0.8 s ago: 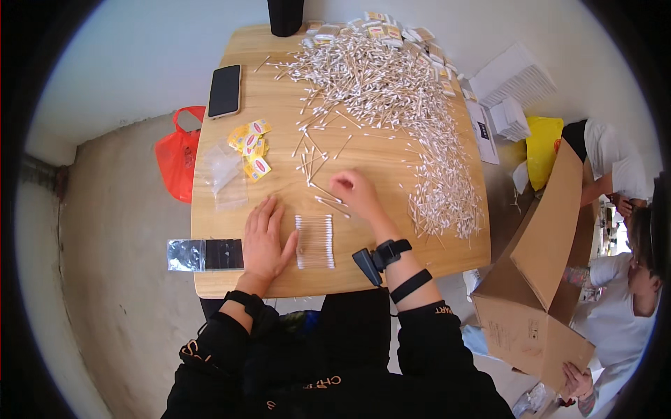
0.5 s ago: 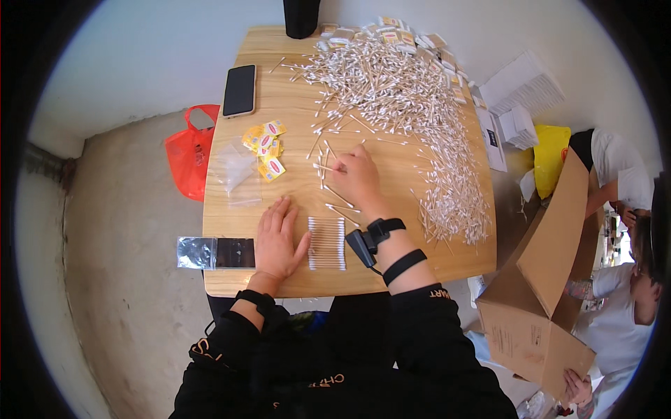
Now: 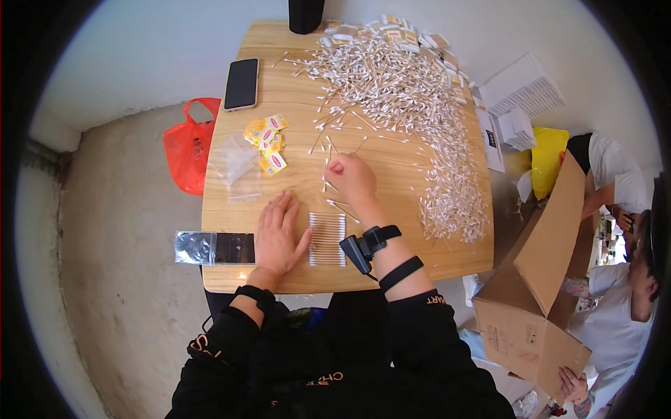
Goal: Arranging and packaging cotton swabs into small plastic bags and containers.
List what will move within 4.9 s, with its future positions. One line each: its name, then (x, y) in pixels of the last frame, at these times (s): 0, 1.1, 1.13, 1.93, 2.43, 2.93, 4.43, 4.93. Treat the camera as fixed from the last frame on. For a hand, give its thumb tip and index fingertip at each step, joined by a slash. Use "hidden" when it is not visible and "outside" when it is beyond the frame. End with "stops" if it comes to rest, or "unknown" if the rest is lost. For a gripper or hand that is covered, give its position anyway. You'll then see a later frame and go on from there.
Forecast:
cotton swab: (325, 174) (325, 174) (325, 174) (325, 174) (322, 166) (339, 179) hidden hidden
cotton swab: (359, 147) (341, 170) (342, 170) (336, 197) (338, 193) (338, 193) hidden hidden
right hand: (330, 172)/(337, 171) (361, 171)/(361, 162) (359, 169)/(359, 161) (322, 180)/(329, 179) (321, 166)/(323, 168) (339, 191)/(338, 182) (367, 195)/(356, 177) (365, 195)/(355, 177)

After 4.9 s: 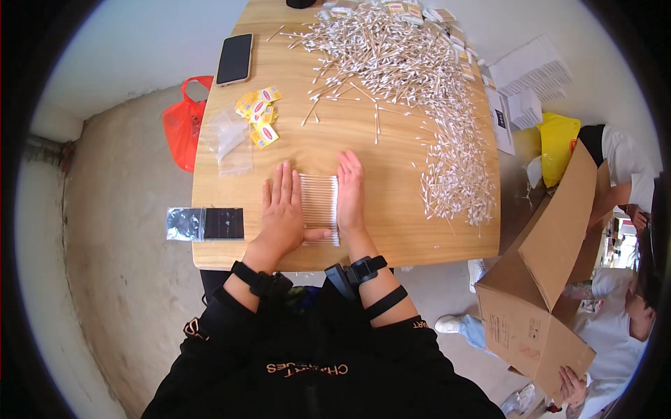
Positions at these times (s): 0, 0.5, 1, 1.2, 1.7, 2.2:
cotton swab: (377, 126) (376, 121) (332, 162) (318, 172) stops
cotton swab: (310, 112) (310, 112) (303, 131) (304, 134) (323, 152) (319, 140)
left hand: (327, 233)/(289, 172) (334, 155)/(315, 121) (306, 167)/(297, 133) (296, 148)/(291, 135) (313, 155)/(307, 154) (318, 142)/(312, 140)
right hand: (356, 170)/(347, 151) (373, 136)/(381, 131) (339, 168)/(340, 166) (330, 162)/(331, 159) (330, 153)/(330, 145) (333, 156)/(336, 155)

